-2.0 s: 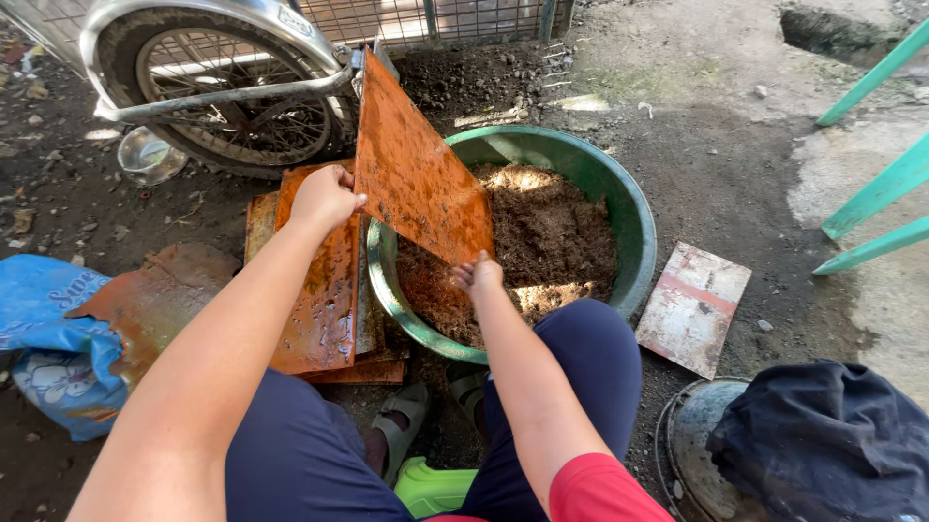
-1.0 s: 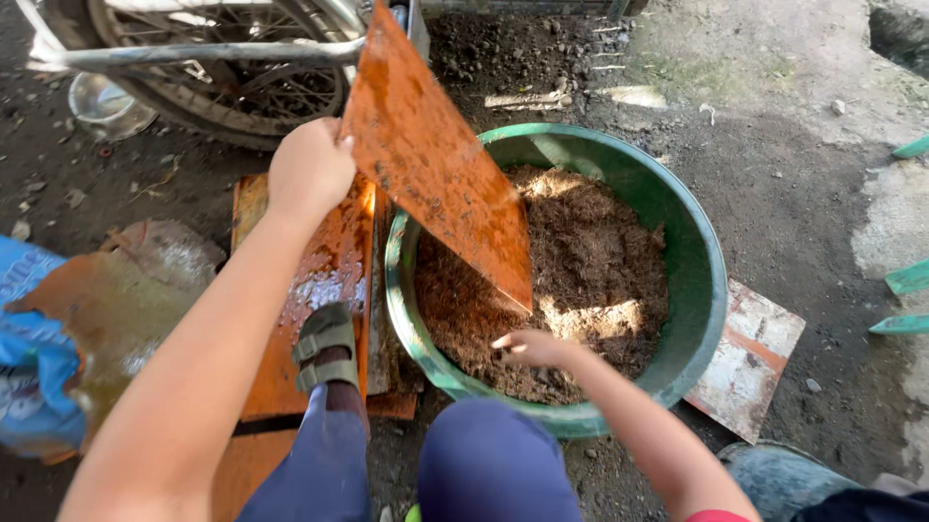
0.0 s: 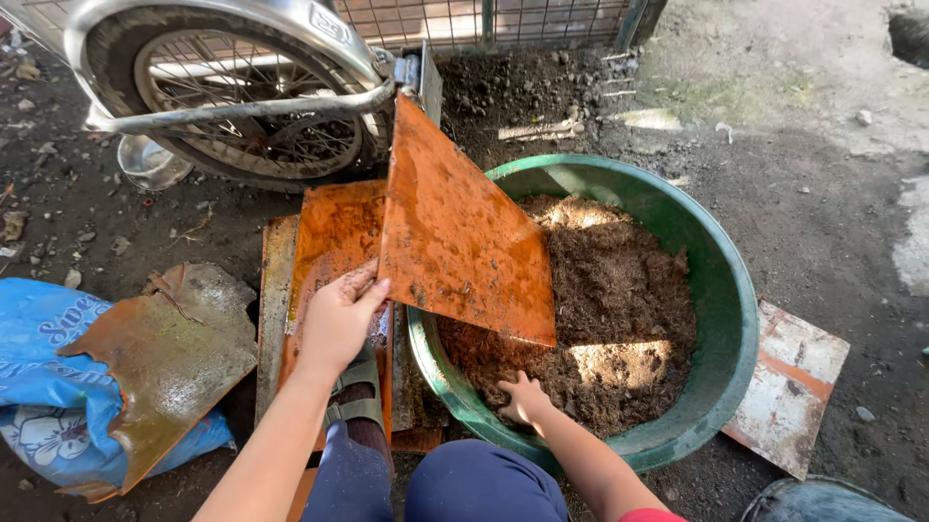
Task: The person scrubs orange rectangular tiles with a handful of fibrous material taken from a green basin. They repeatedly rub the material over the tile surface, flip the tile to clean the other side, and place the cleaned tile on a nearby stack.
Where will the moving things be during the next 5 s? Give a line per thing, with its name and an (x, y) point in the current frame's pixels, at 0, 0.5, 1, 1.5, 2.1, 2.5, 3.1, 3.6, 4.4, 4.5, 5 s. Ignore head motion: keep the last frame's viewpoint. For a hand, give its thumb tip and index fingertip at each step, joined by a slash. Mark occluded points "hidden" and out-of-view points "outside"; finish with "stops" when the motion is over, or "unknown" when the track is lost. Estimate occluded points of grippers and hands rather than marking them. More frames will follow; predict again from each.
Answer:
orange rectangular tile: (464, 232) (508, 228) (478, 251) (463, 294) (471, 292) (460, 290) (480, 266) (450, 281) (447, 313) (440, 314) (414, 330)
handful of brown fibrous material: hidden (577, 357) (503, 266) (530, 315) (434, 248) (559, 346) (495, 266) (527, 331) (564, 293) (548, 283) (543, 265)
left hand: (384, 285)/(378, 264) (466, 254)/(469, 221) (415, 264)/(396, 243) (369, 310)/(350, 289) (364, 305)/(355, 296) (372, 324)/(358, 306) (422, 284)/(403, 262) (381, 312)/(367, 293) (360, 363)/(339, 343) (352, 363)/(335, 343) (314, 373)/(295, 355)
right hand: (498, 415)/(494, 382) (572, 358)/(583, 326) (503, 276)/(513, 234) (520, 320)/(524, 310) (429, 269)/(432, 247) (548, 337)/(559, 333) (484, 282)/(500, 251) (504, 327)/(525, 315) (558, 290)/(567, 277) (539, 287)/(548, 269) (541, 272)/(542, 249)

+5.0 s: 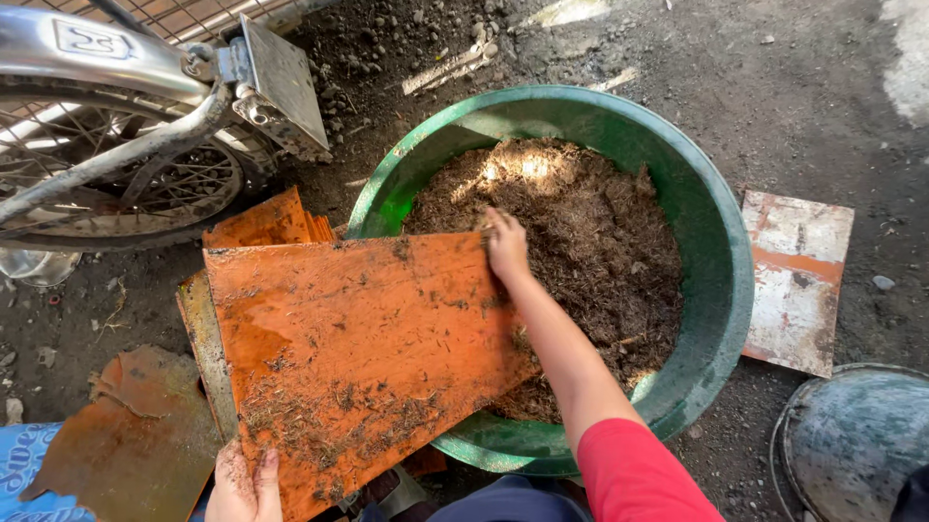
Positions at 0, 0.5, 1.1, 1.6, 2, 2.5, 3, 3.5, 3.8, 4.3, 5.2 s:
orange rectangular tile: (370, 351) (382, 332) (373, 337) (359, 345) (373, 340) (393, 318) (386, 323) (392, 323) (405, 308) (402, 289) (384, 279)
handful of brown fibrous material: (492, 225) (535, 315) (480, 278) (450, 275) (530, 276) (380, 303) (523, 272) (535, 263) (507, 306) (374, 160) (501, 282)
left hand: (269, 445)/(242, 433) (278, 419)/(250, 401) (265, 424)/(238, 407) (254, 434)/(233, 414) (269, 431)/(236, 415) (295, 401)/(271, 386) (296, 428)/(258, 405) (300, 432)/(270, 409) (315, 395)/(288, 373) (302, 312)/(309, 306) (213, 313)/(257, 294)
right hand: (493, 234)/(485, 207) (536, 306)/(537, 283) (484, 289)/(475, 269) (451, 280)/(458, 256) (527, 272)/(536, 268) (399, 316)/(400, 300) (514, 268)/(517, 266) (529, 257)/(535, 254) (501, 304)/(504, 300) (368, 158)/(377, 147) (488, 279)/(486, 272)

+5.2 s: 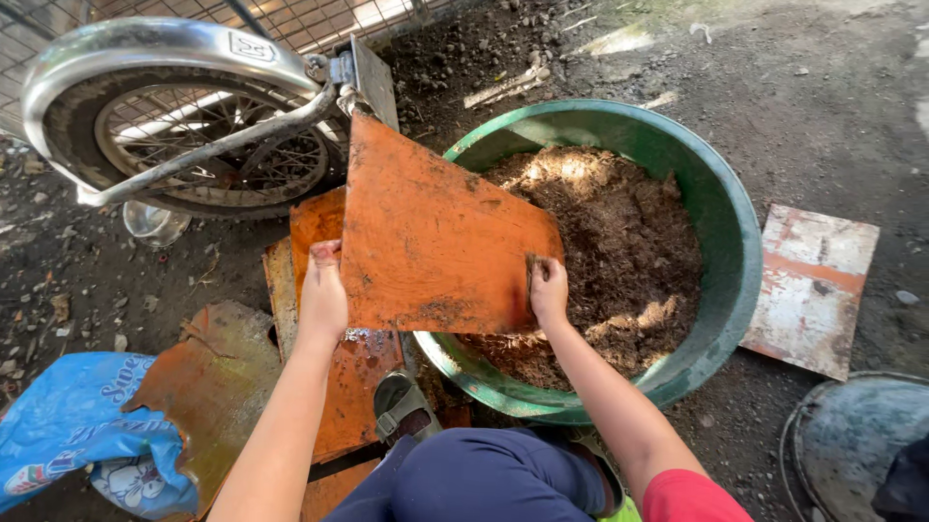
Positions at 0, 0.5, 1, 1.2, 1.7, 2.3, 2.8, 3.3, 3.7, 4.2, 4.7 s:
orange rectangular tile: (443, 239) (454, 251) (425, 264) (420, 270) (417, 276) (452, 254) (466, 239) (473, 247) (472, 214) (451, 241) (458, 251)
handful of brown fibrous material: (537, 268) (369, 267) (556, 312) (444, 299) (585, 295) (552, 275) (512, 251) (415, 136) (409, 271) (478, 157) (455, 135)
left hand: (321, 242)/(344, 243) (318, 256)/(342, 251) (300, 272)/(299, 276) (292, 274)/(288, 284) (287, 284)/(312, 319) (341, 277)/(345, 281) (419, 311)/(409, 263) (415, 312)/(406, 262) (399, 295)/(404, 263) (396, 318)/(391, 279) (425, 317)/(409, 265)
right hand: (526, 264)/(524, 259) (375, 281)/(378, 257) (542, 313)/(551, 310) (455, 311)/(458, 301) (588, 292)/(595, 280) (595, 360)/(607, 326) (497, 273)/(517, 230) (412, 162)/(411, 120) (412, 302)/(398, 263) (480, 173)/(481, 136) (432, 168)/(441, 131)

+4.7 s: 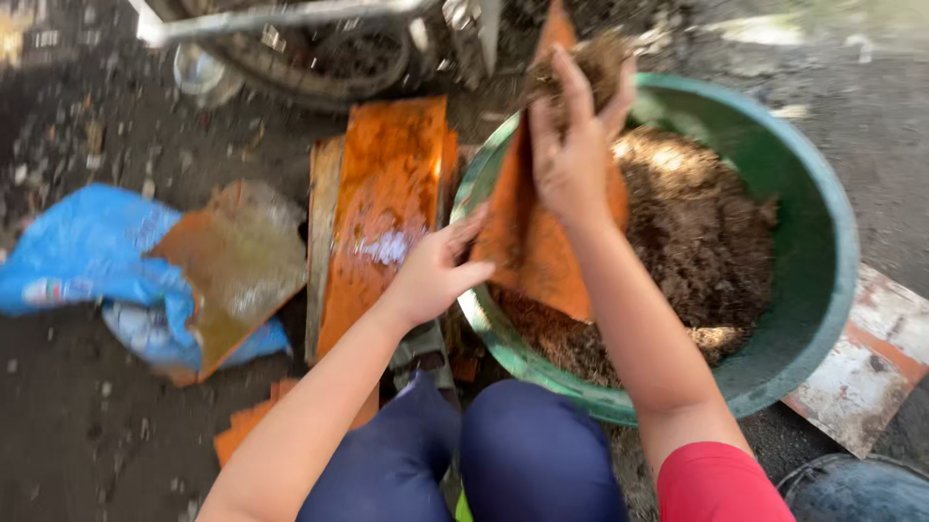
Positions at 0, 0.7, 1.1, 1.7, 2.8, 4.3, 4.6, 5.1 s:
orange rectangular tile: (544, 210) (519, 196) (506, 217) (492, 223) (512, 215) (514, 213) (500, 215) (510, 215)
handful of brown fibrous material: (584, 80) (588, 192) (505, 107) (597, 195) hidden (469, 225) (574, 277) (488, 106)
left hand: (488, 269)/(485, 209) (452, 158)/(453, 155) (424, 153)/(416, 143) (417, 176)/(401, 161) (428, 159)/(420, 152) (425, 161)/(424, 149) (415, 161)/(411, 150) (418, 155)/(421, 148)
right hand: (544, 109)/(568, 70) (594, 169)/(613, 161) (488, 98)/(505, 67) (527, 132)/(533, 128) (626, 329)/(637, 302) (490, 242)/(489, 208) (582, 258)/(592, 245) (483, 107)/(502, 74)

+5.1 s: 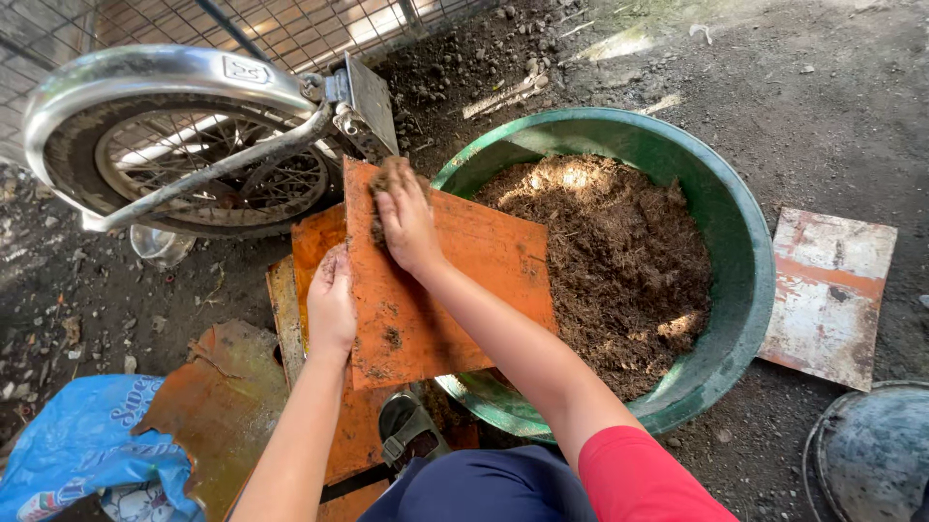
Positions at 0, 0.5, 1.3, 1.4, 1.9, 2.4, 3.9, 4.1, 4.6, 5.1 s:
orange rectangular tile: (443, 278) (446, 277) (437, 280) (439, 282) (417, 303) (441, 310) (446, 328) (443, 327) (437, 335) (445, 315)
handful of brown fibrous material: (386, 196) (350, 188) (537, 256) hidden hidden hidden hidden hidden hidden hidden
left hand: (338, 257)/(344, 248) (334, 254)/(360, 275) (338, 259)/(347, 251) (335, 260)/(340, 250) (336, 312)/(312, 292) (344, 324)/(321, 299) (347, 367)/(329, 354) (346, 364)/(323, 354) (335, 374)/(313, 364) (342, 347)/(332, 332)
right hand: (380, 199)/(390, 166) (352, 205)/(346, 168) (522, 256)/(525, 244) (535, 268)/(546, 266) (502, 212)/(499, 200) (583, 295)/(591, 275) (595, 296)/(596, 279) (560, 309)/(560, 294) (568, 233)/(574, 213) (554, 300)/(569, 290)

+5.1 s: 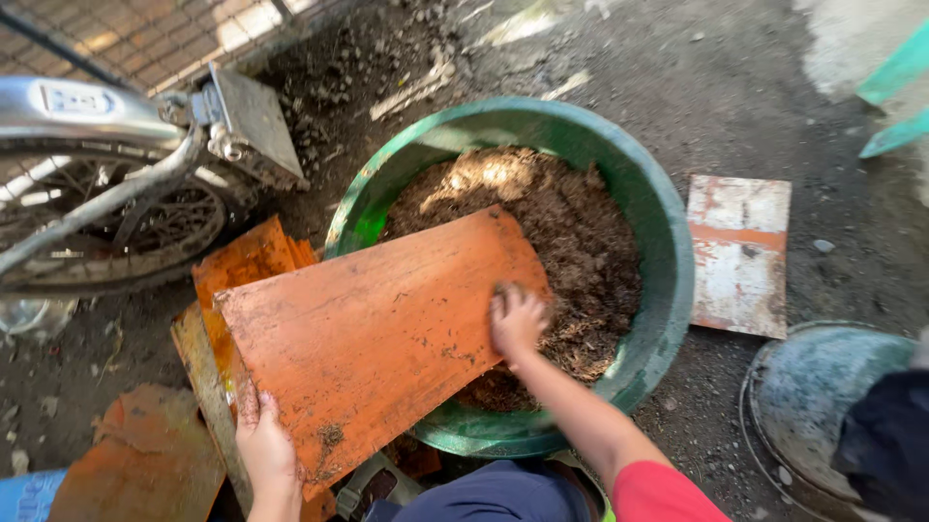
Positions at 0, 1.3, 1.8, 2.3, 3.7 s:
orange rectangular tile: (380, 336) (393, 200) (404, 226) (361, 322) (464, 318)
left hand: (268, 397)/(255, 381) (294, 195)/(286, 142) (272, 182)/(322, 167) (189, 315)/(202, 295) (347, 385)/(331, 372)
right hand: (491, 300)/(505, 285) (534, 361)/(543, 306) (536, 381)/(514, 339) (542, 372)/(517, 343) (454, 341)/(443, 321)

